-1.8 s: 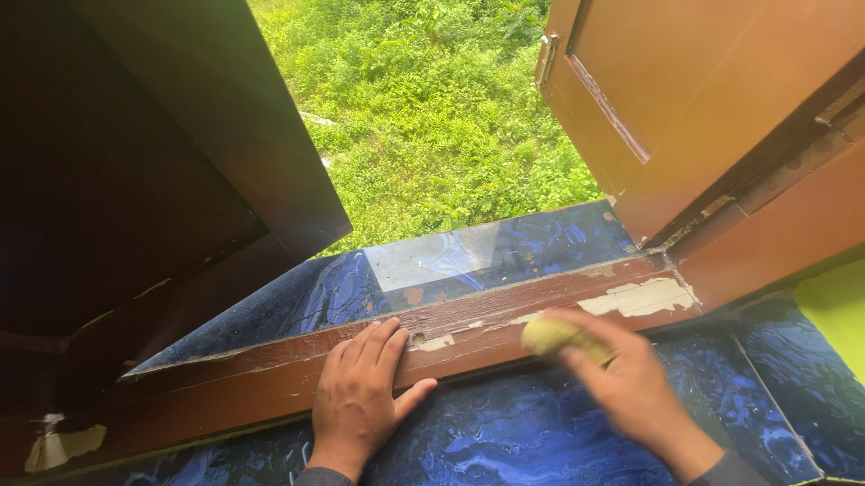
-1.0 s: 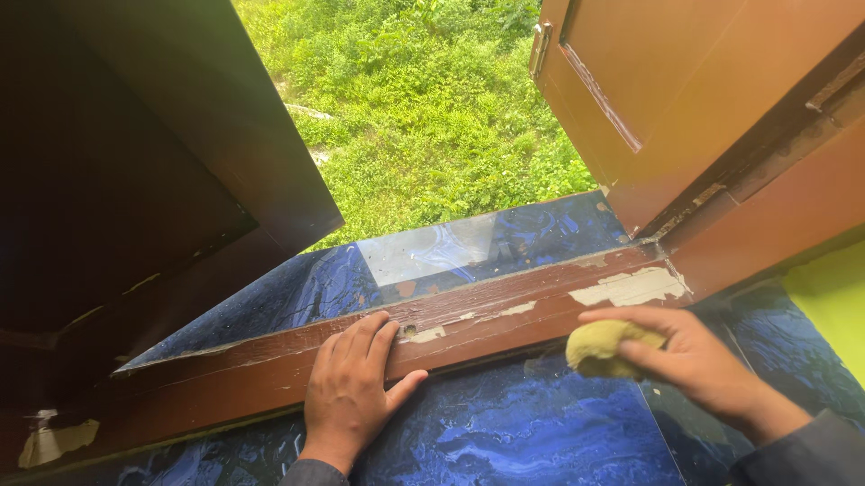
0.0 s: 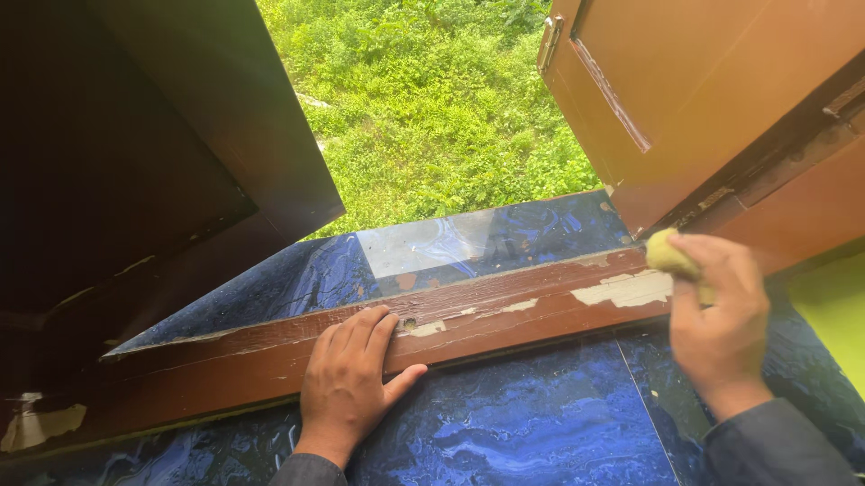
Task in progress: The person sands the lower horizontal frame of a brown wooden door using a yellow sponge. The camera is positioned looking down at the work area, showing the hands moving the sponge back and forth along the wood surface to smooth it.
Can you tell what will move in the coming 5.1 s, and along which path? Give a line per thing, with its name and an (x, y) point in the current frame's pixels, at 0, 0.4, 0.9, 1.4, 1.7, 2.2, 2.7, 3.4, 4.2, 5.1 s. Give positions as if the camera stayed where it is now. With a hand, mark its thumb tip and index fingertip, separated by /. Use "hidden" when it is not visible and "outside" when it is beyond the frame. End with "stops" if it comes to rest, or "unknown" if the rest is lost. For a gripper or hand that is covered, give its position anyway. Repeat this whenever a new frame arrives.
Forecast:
yellow sponge: (672, 255) (628, 277) (614, 301) (635, 277) (549, 339) (450, 356) (449, 317) (333, 336) (275, 410) (406, 304)
left hand: (426, 368)/(393, 316) (428, 363)/(397, 313) (429, 372)/(396, 320) (432, 363)/(397, 312) (436, 370)/(393, 317) (338, 403)/(321, 339) (262, 409)/(238, 347) (267, 407)/(240, 345) (257, 408)/(234, 347) (250, 408)/(226, 350)
right hand: (670, 280)/(661, 255) (636, 298)/(618, 266) (619, 329)/(590, 299) (647, 305)/(615, 279) (568, 374)/(527, 346) (452, 388)/(453, 323) (459, 354)/(430, 307) (349, 365)/(310, 334) (302, 425)/(259, 401) (422, 322)/(406, 293)

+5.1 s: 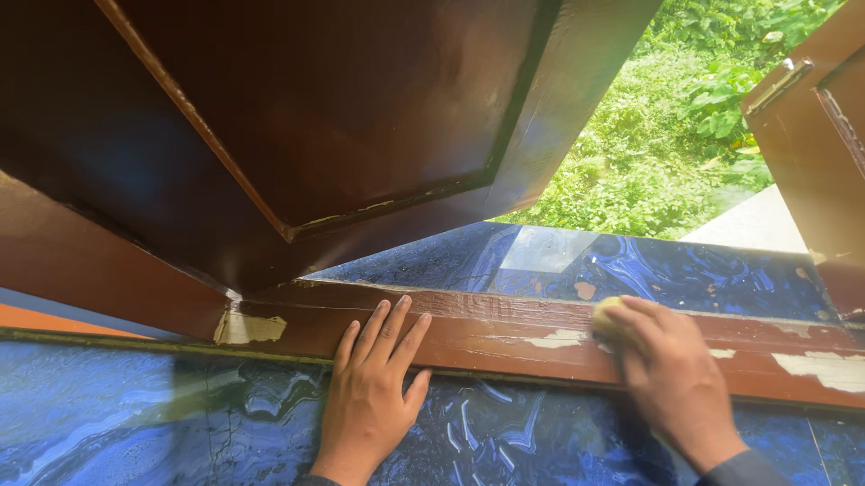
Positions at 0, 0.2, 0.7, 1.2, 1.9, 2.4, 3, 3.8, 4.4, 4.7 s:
yellow sponge: (610, 319) (592, 324) (548, 383) (515, 355) (514, 408) (599, 421) (748, 371) (603, 376) (642, 337) (627, 317)
left hand: (427, 374)/(424, 312) (428, 372)/(425, 310) (424, 372)/(422, 311) (421, 374)/(419, 313) (428, 376)/(426, 313) (426, 379)/(426, 313) (391, 343)/(355, 298) (287, 327)/(228, 316) (291, 341)/(233, 321) (293, 339)/(234, 321)
right hand: (624, 342)/(614, 308) (612, 352)/(591, 321) (579, 391)/(553, 368) (537, 364)/(513, 334) (524, 449)/(509, 410) (624, 467)/(593, 411) (736, 401)/(750, 361) (624, 410)/(599, 371) (661, 352)/(634, 325) (641, 336)/(622, 305)

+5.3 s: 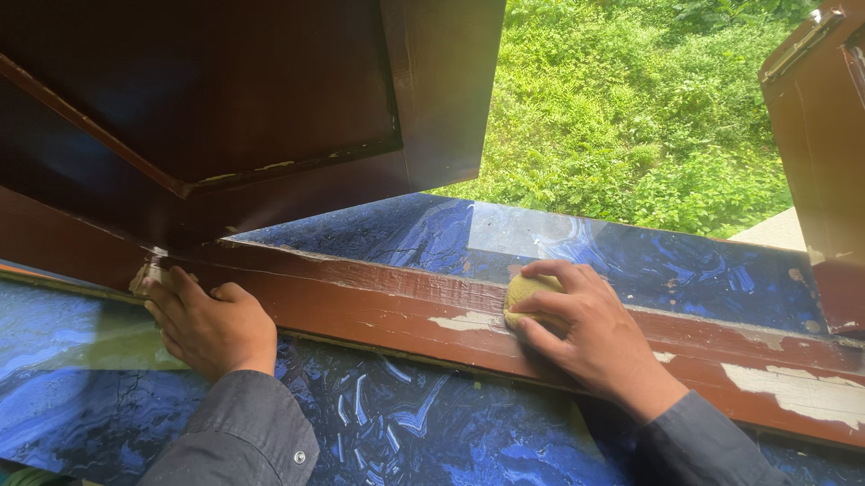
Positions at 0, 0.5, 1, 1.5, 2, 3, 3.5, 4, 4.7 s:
yellow sponge: (531, 301) (520, 304) (520, 303) (514, 306) (520, 306) (521, 306) (531, 322) (511, 306) (527, 314)
right hand: (525, 328)/(523, 316) (518, 321)/(511, 293) (520, 324)/(495, 295) (511, 333)/(511, 318) (517, 319)/(513, 282) (510, 331)/(507, 311) (544, 358)/(500, 329) (506, 324)/(498, 302) (523, 338)/(517, 324)

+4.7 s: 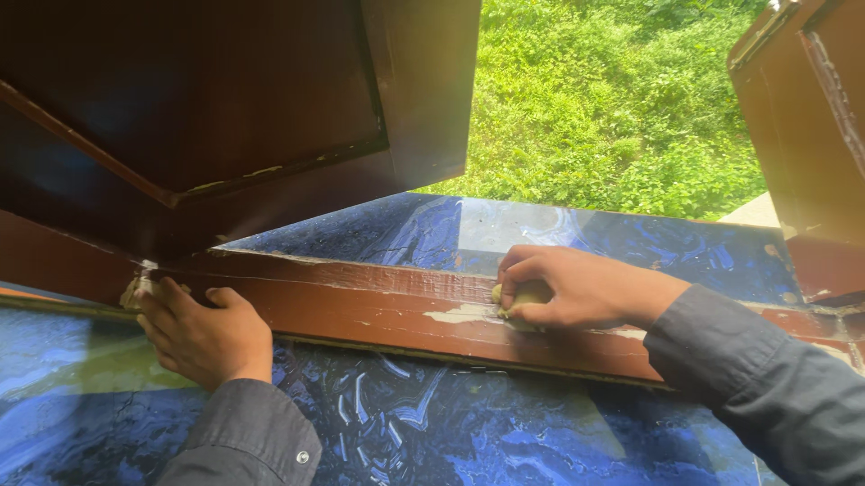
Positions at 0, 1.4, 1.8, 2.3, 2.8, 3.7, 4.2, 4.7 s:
yellow sponge: (522, 300) (520, 295) (506, 301) (502, 302) (500, 306) (514, 303) stops
right hand: (519, 322)/(513, 309) (507, 310)/(500, 299) (503, 316)/(495, 295) (507, 312)/(485, 289) (511, 313)/(492, 303) (507, 314)/(490, 286) (519, 323)/(495, 297) (524, 317)/(495, 296)

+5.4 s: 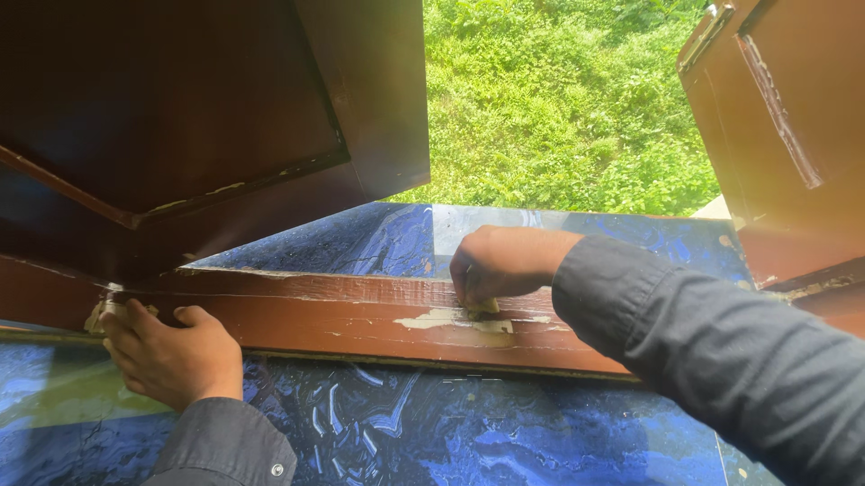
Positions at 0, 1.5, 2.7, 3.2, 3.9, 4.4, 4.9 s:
yellow sponge: (480, 298) (500, 227) (480, 294) (467, 293) (457, 283) (500, 302) (529, 335)
left hand: (183, 312)/(128, 296) (180, 314)/(123, 301) (180, 315)/(120, 301) (181, 316)/(124, 303) (282, 309)/(263, 276) (318, 358)/(310, 296) (324, 358)/(315, 292)
right hand: (476, 304)/(469, 297) (514, 226)/(507, 214) (504, 309)/(477, 307) (499, 324)/(476, 322) (465, 307)/(448, 277) (510, 332)/(489, 290) (529, 370)/(518, 321)

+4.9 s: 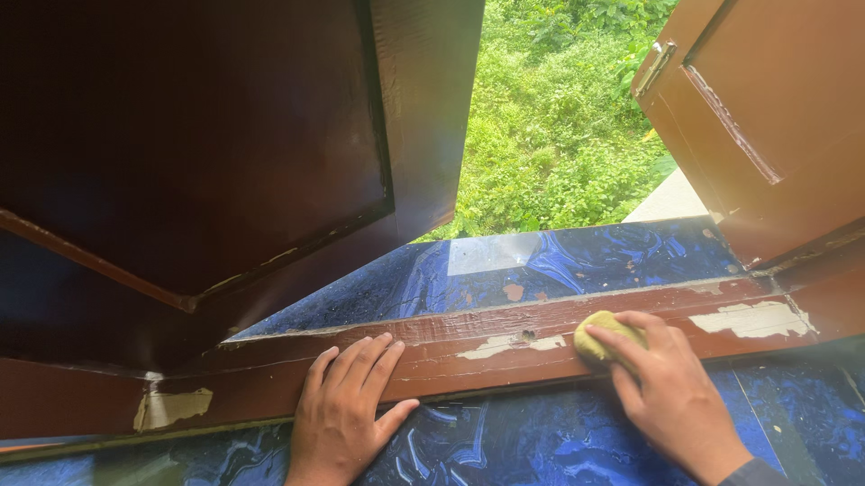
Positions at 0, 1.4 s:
yellow sponge: (604, 337) (542, 314)
right hand: (611, 369)/(592, 328) (554, 340)/(539, 306)

